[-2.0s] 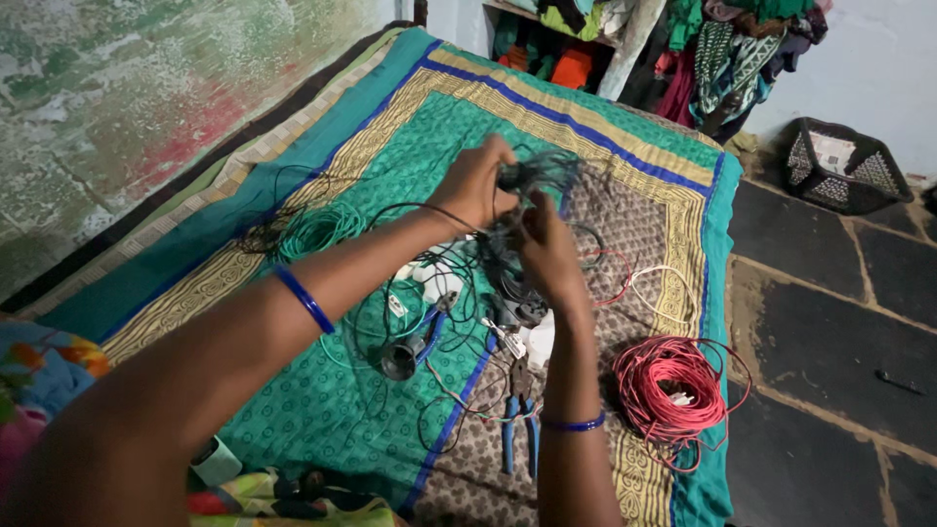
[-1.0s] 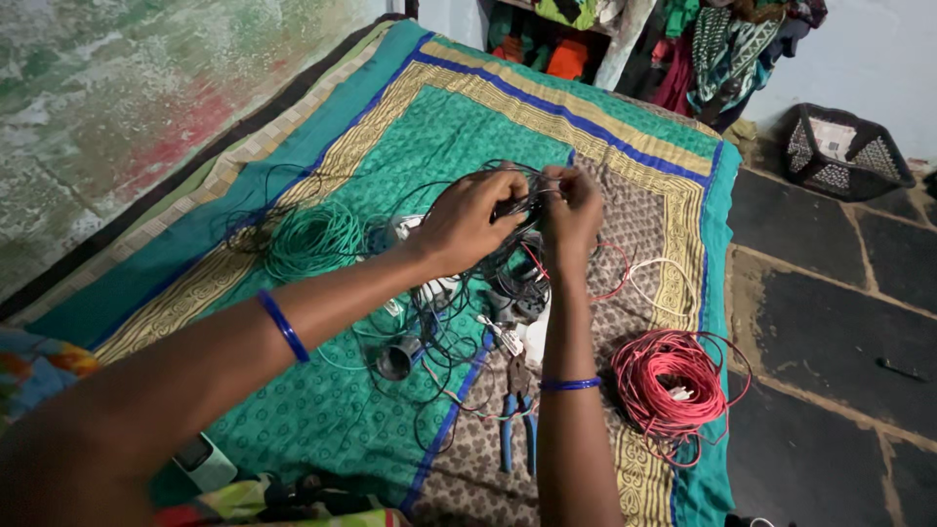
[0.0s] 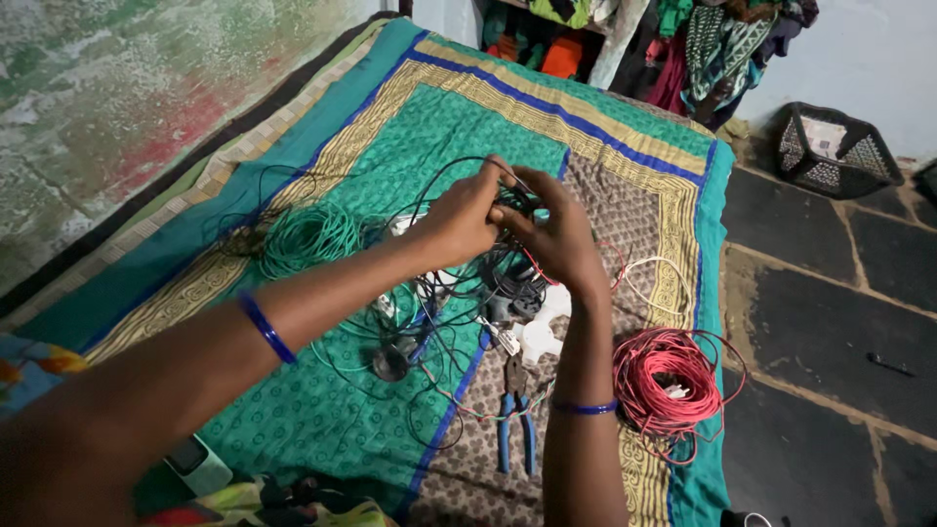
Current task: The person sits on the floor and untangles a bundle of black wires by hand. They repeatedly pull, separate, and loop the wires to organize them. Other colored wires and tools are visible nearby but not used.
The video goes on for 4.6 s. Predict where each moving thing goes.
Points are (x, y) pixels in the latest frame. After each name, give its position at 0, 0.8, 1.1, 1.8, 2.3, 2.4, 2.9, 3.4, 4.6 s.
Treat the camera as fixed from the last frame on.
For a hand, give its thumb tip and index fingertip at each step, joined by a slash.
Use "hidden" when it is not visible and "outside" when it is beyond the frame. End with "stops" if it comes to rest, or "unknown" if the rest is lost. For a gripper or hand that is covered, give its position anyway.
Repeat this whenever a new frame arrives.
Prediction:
bundle of thin black wire: (509, 212) (531, 170) (491, 151) (510, 192) (592, 90) (614, 56) (752, 30) (840, 42) (607, 163)
left hand: (496, 216)/(505, 177) (498, 158)/(524, 112) (483, 134)/(489, 81) (501, 163)/(547, 125) (478, 153)/(479, 108) (475, 145)/(475, 156) (528, 126)/(524, 120) (605, 256)/(594, 283) (553, 184)/(567, 166)
right hand: (494, 217)/(515, 169) (545, 216)/(551, 209) (537, 228)/(537, 219) (515, 203)/(518, 148) (607, 19)/(626, 63) outside outside outside (625, 97)/(617, 109)

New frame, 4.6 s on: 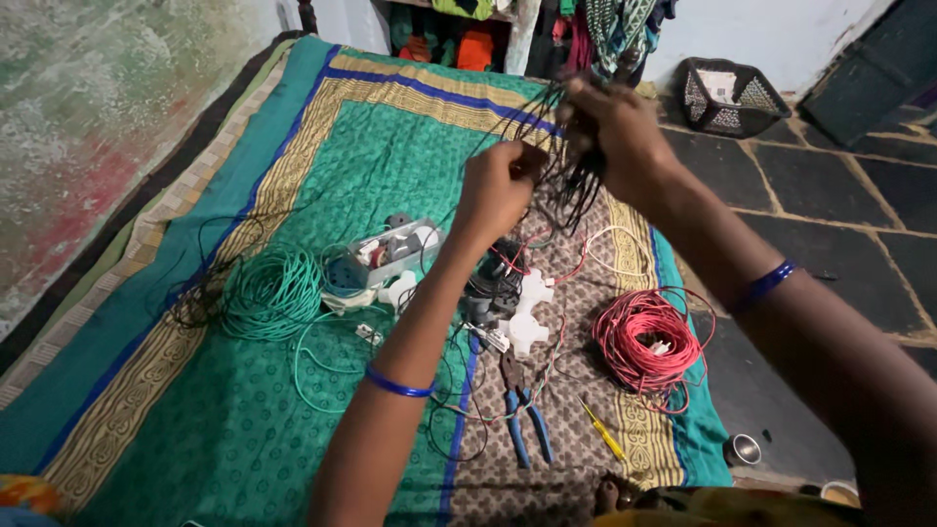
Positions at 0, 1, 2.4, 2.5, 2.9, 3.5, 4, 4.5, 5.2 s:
bundle of thin black wire: (574, 146) (646, 80) (582, 95) (575, 100) (572, 103) (579, 94) (599, 55) (527, 173) (521, 138)
left hand: (525, 176)/(534, 156) (488, 185)/(488, 172) (513, 225)/(492, 181) (518, 226)/(505, 187) (525, 185)/(526, 198) (519, 173)/(518, 172) (508, 143)/(491, 171) (464, 113)/(482, 111) (433, 97)/(434, 129)
right hand: (581, 81)/(575, 94) outside/(735, 12) (624, 14)/(619, 34) (625, 17)/(621, 39) (621, 19)/(617, 39) (597, 46)/(604, 51) (591, 59)/(593, 33) (511, 174)/(515, 141) (539, 133)/(541, 81)

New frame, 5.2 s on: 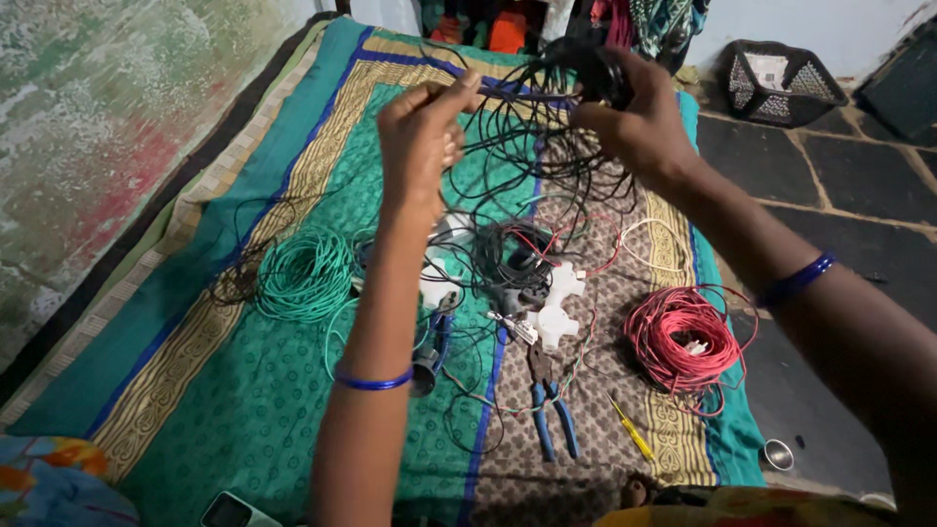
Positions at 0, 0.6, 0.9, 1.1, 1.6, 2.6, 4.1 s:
bundle of thin black wire: (559, 124) (580, 121) (573, 118) (574, 121) (598, 128) (646, 151) (605, 178)
left hand: (471, 80)/(470, 114) (499, 103)/(476, 96) (545, 170)/(523, 110) (476, 127)/(496, 108) (307, 66)/(299, 42) (552, 208)/(553, 217) (533, 226)/(534, 215)
right hand: (579, 119)/(582, 65) (588, 106)/(592, 75) (576, 110)/(580, 75) (579, 113)/(588, 73) (627, 88)/(628, 80) (666, 76)/(709, 106) (687, 119)/(653, 141)

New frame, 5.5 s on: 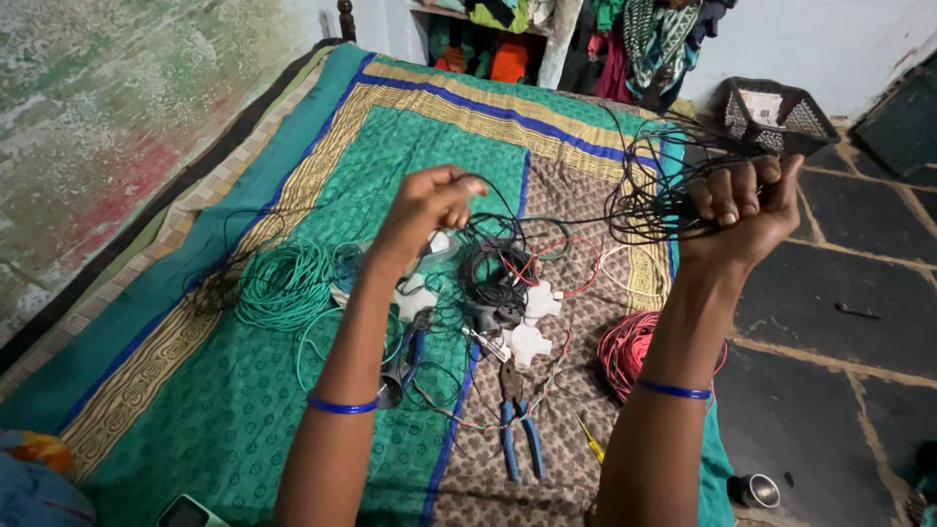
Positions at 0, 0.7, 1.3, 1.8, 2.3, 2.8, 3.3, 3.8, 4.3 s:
bundle of thin black wire: (674, 190) (658, 184) (539, 204) (530, 206) (507, 202) (531, 172) (542, 170) (526, 190) (562, 176)
left hand: (478, 188)/(483, 197) (478, 245)/(476, 237) (479, 231)/(483, 225) (465, 208)/(468, 200) (446, 177)/(440, 172) (490, 204)/(487, 190) (473, 222)/(473, 220) (455, 170)/(459, 168) (468, 195)/(469, 171)
right hand: (811, 161)/(770, 185) (792, 158)/(750, 173) (517, 206)/(527, 203) (512, 209)/(517, 212) (518, 204)/(523, 209) (508, 199)/(517, 211) (506, 196)/(516, 207) (491, 202)/(502, 194) (563, 168)/(567, 184)

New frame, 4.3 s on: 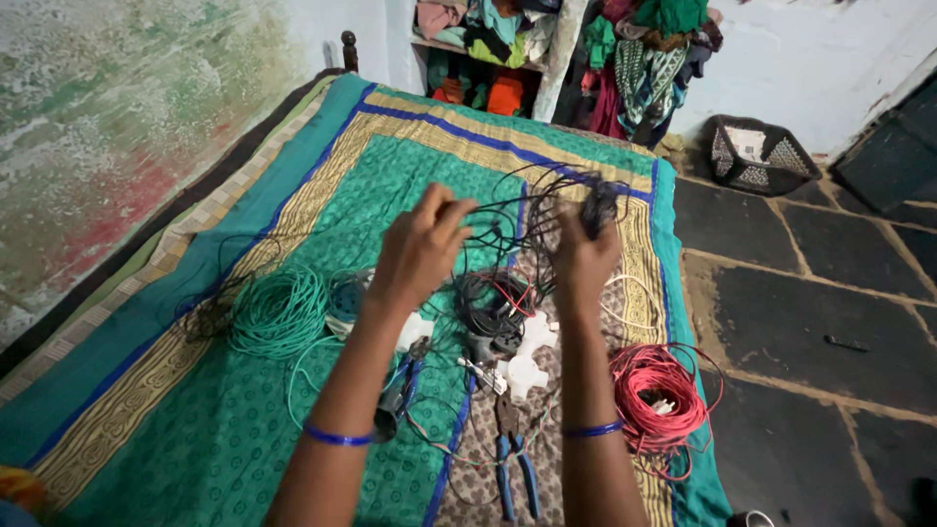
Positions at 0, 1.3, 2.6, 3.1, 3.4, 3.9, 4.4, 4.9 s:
bundle of thin black wire: (564, 217) (646, 191) (536, 232) (536, 229) (540, 230) (549, 232) (637, 228) (638, 223)
left hand: (470, 233)/(472, 210) (520, 296)/(517, 275) (495, 215)/(503, 213) (480, 207)/(469, 188) (478, 214)/(477, 191) (458, 208)/(458, 203) (227, 159)/(226, 154) (438, 287)/(412, 227)
right hand: (564, 209)/(568, 224) (731, 182)/(683, 199) (534, 228)/(545, 236) (536, 220)/(546, 235) (540, 215)/(553, 235) (561, 207)/(574, 230) (683, 190)/(678, 213) (691, 181)/(681, 199)

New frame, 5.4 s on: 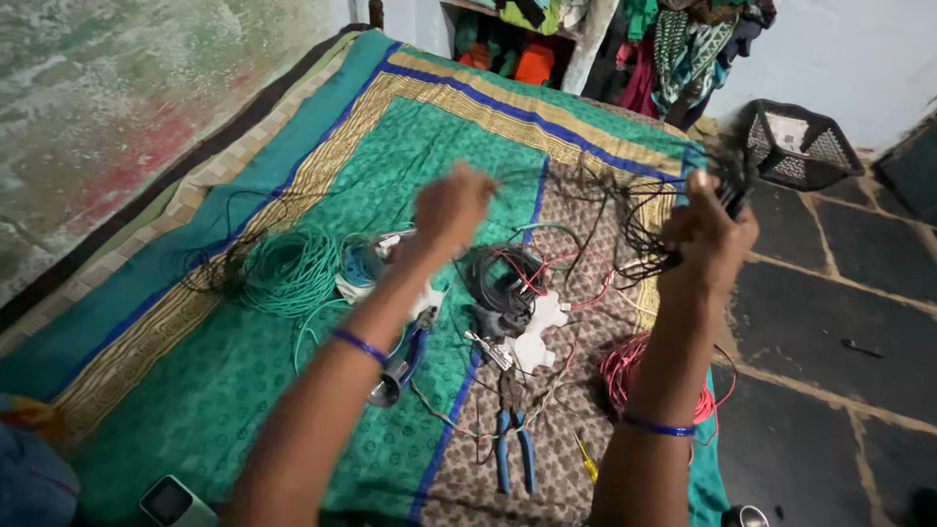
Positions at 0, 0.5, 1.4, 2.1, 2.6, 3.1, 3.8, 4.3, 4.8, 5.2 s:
bundle of thin black wire: (674, 212) (618, 198) (577, 204) (601, 208) (658, 211) (642, 203) (635, 199) (583, 186) (541, 206) (516, 218)
left hand: (487, 191)/(490, 191) (347, 182)/(326, 132) (470, 201)/(472, 204) (510, 199)/(507, 165) (431, 129)/(438, 143) (486, 84)/(496, 104) (535, 164)/(571, 123) (554, 200)/(557, 139) (496, 180)/(491, 165) (482, 204)/(483, 172)
right hand: (696, 176)/(701, 197) (668, 162)/(654, 196) (598, 166)/(604, 198) (639, 162)/(607, 181) (765, 175)/(724, 194) (748, 168)/(683, 191) (700, 187)/(651, 178) (584, 174)/(555, 151) (512, 172)/(471, 180) (528, 182)/(534, 200)

